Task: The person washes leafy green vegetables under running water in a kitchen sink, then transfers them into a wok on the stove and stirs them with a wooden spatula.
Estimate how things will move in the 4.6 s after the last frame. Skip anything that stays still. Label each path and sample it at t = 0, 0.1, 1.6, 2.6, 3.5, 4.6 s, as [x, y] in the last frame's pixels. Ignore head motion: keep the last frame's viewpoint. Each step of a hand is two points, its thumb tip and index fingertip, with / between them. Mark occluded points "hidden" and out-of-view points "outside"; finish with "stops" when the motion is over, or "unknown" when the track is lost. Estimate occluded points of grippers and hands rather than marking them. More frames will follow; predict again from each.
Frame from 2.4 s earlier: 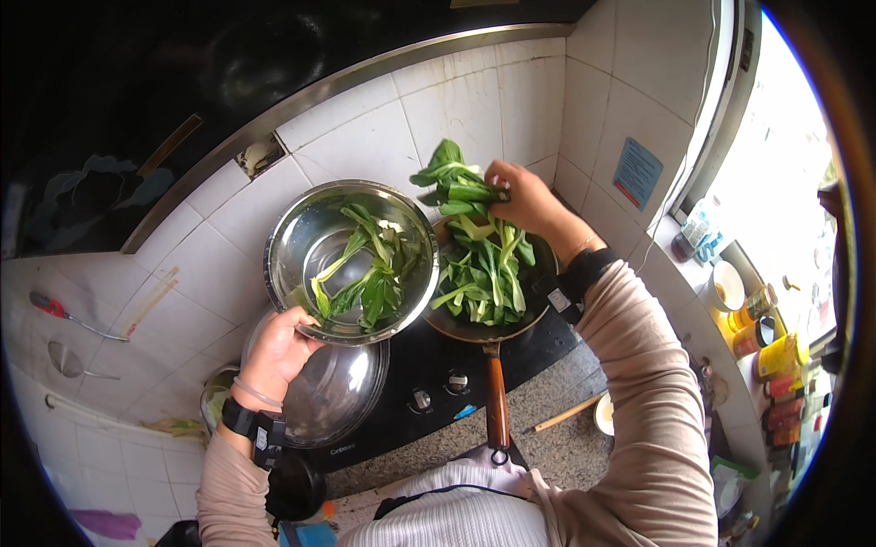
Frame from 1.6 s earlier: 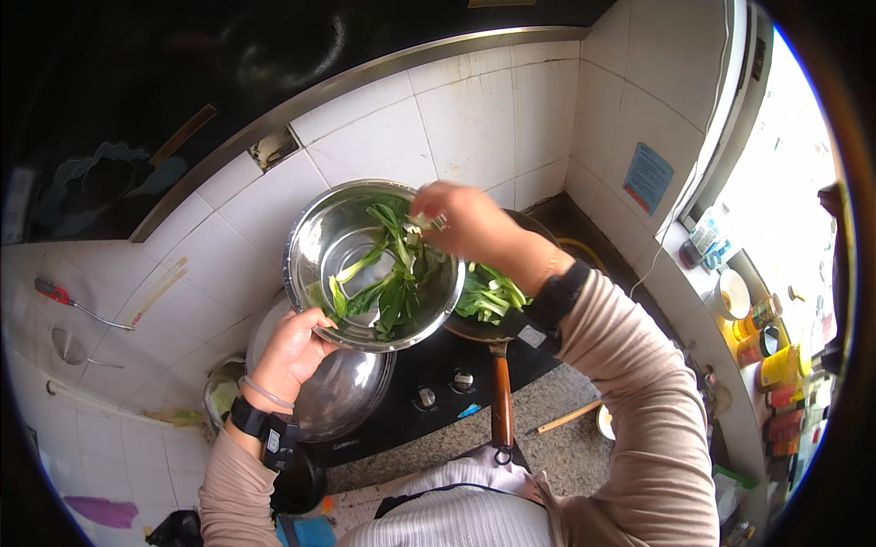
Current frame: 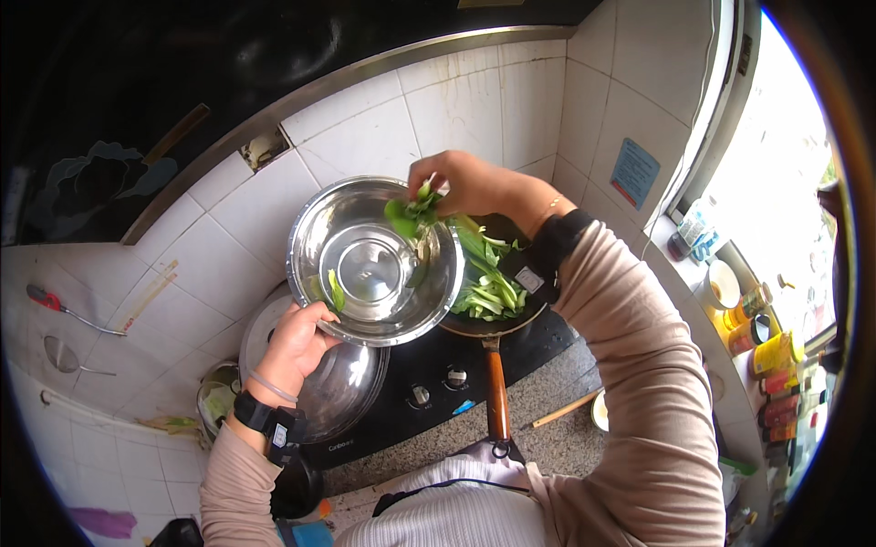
stainless steel bowl: [374, 260] [374, 259] [375, 251] [376, 263] [358, 260] [411, 192]
leafy green vegetables: [416, 213] [431, 201] [474, 233] [474, 233] [481, 276] [470, 280]
left hand: [331, 311]/[339, 296] [329, 310]/[338, 296] [336, 317]/[341, 297] [336, 319]/[336, 289] [321, 313]/[320, 287] [354, 248]/[328, 191]
right hand: [427, 226]/[404, 211] [444, 201]/[424, 184] [371, 294]/[355, 298] [408, 295]/[399, 301] [473, 236]/[472, 225] [492, 272]/[464, 253]

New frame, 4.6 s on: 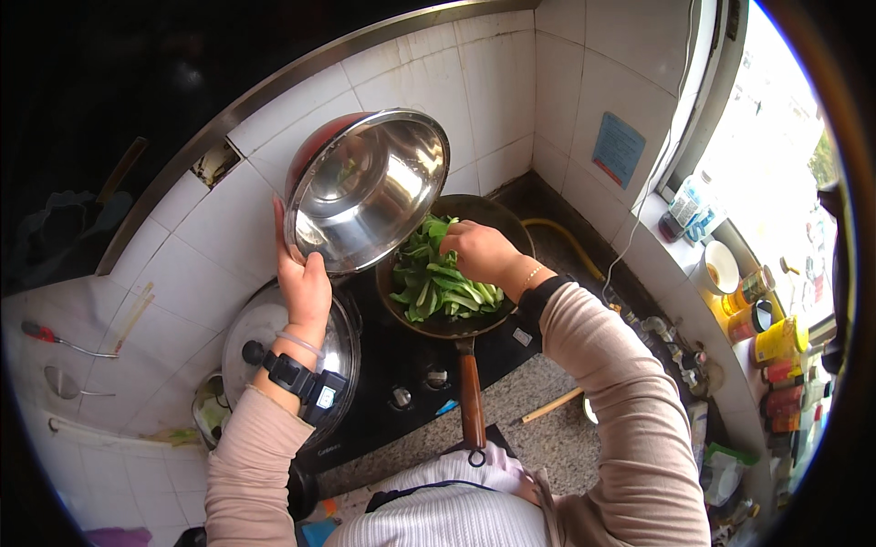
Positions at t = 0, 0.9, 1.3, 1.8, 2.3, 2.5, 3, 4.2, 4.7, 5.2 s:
stainless steel bowl: [367, 191] [353, 190] [354, 191] [413, 193] outside outside hidden outside outside outside
leafy green vegetables: [443, 276] [447, 277] [450, 278] [462, 306] stops
left hand: [313, 257]/[280, 200] [309, 258]/[284, 221] [310, 258]/[293, 227] [375, 261]/[365, 222] outside outside outside outside outside outside
right hand: [467, 266]/[436, 247] [475, 277]/[452, 269] [474, 286]/[447, 268] [556, 238]/[556, 244] outside unknown

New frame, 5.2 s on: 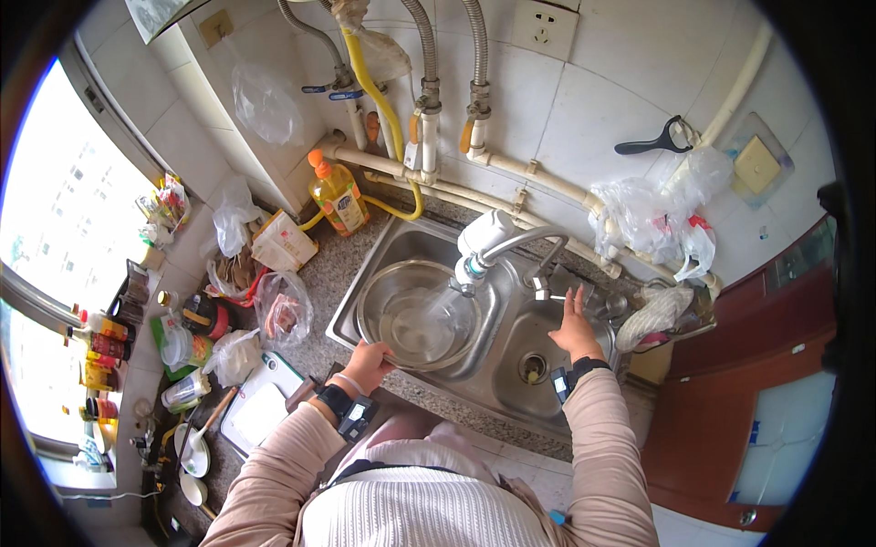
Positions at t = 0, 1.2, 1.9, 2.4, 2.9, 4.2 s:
stainless steel bowl: [418, 315] [414, 327] [423, 313] [396, 350] [255, 466] outside
left hand: [387, 348]/[389, 345] [386, 359]/[386, 358] [389, 346]/[391, 341] [372, 388]/[369, 367] [255, 493]/[258, 478] outside
right hand: [550, 334]/[573, 289] [555, 334]/[571, 288] [529, 317]/[562, 269] [504, 339]/[517, 301] [312, 445]/[308, 444] outside

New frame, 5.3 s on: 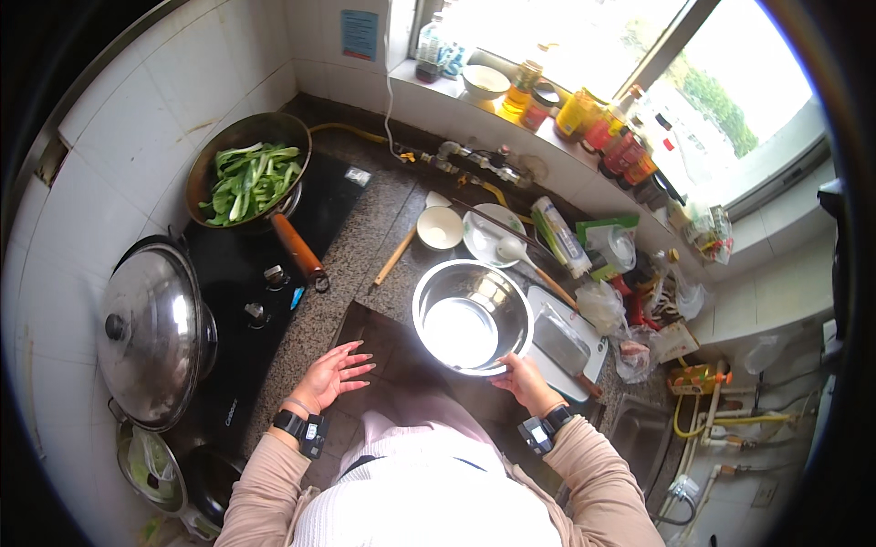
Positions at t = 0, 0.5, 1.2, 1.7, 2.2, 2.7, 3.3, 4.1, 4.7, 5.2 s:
stainless steel bowl: [472, 317] [464, 313] [456, 303] stops
white ladle with wooden handle: [535, 271] [535, 271] [530, 268] [483, 189] [255, 192] [267, 170] [263, 180] [262, 174] [276, 154] [291, 177]
left hand: [344, 348]/[359, 343] [349, 348]/[361, 343] [345, 364]/[351, 357] [270, 302]/[276, 296] [299, 238]/[331, 237] [301, 239]/[336, 243] [302, 238]/[337, 242] stops
right hand: [504, 356]/[496, 358] [489, 344]/[488, 340] [562, 300]/[563, 288] [537, 242]/[534, 225] [304, 204]/[282, 189] [321, 178]/[294, 166] [307, 192]/[277, 178] [295, 181]/[278, 173] [309, 160]/[284, 148] [343, 191]/[319, 180]

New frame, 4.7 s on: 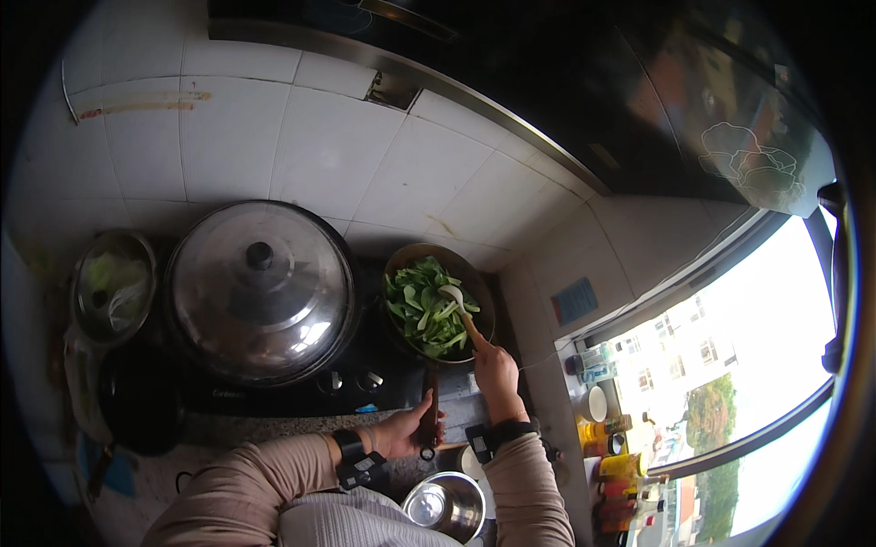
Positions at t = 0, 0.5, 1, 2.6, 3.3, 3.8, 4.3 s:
white ladle with wooden handle: [465, 319] [461, 351] [461, 344] [450, 344] [433, 328] [433, 336] [465, 332]
right hand: [480, 354]/[478, 329] [479, 401]/[477, 379] [475, 392]/[473, 368] [473, 383]/[471, 353] [452, 369]/[447, 343] [458, 377]/[453, 353] [481, 369]/[483, 347]

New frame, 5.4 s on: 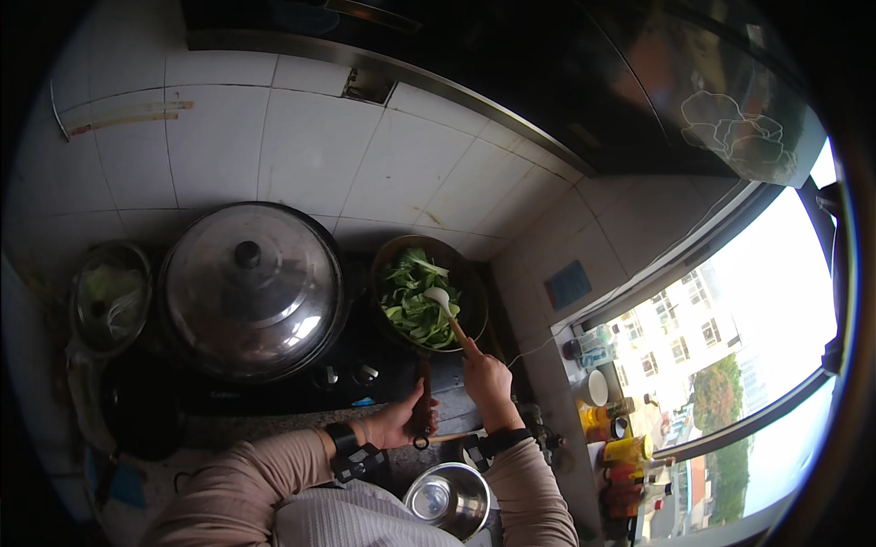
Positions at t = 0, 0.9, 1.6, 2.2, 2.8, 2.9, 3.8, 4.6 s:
white ladle with wooden handle: [454, 324] [469, 315] [459, 337] [454, 326] [444, 334] [454, 337] [472, 329] [457, 331]
right hand: [467, 361]/[470, 337] [493, 354]/[489, 330] [484, 364]/[474, 340] [475, 351]/[467, 336] [478, 356]/[471, 344] [492, 357]/[486, 346] [508, 350]/[502, 340] [487, 350]/[475, 338]

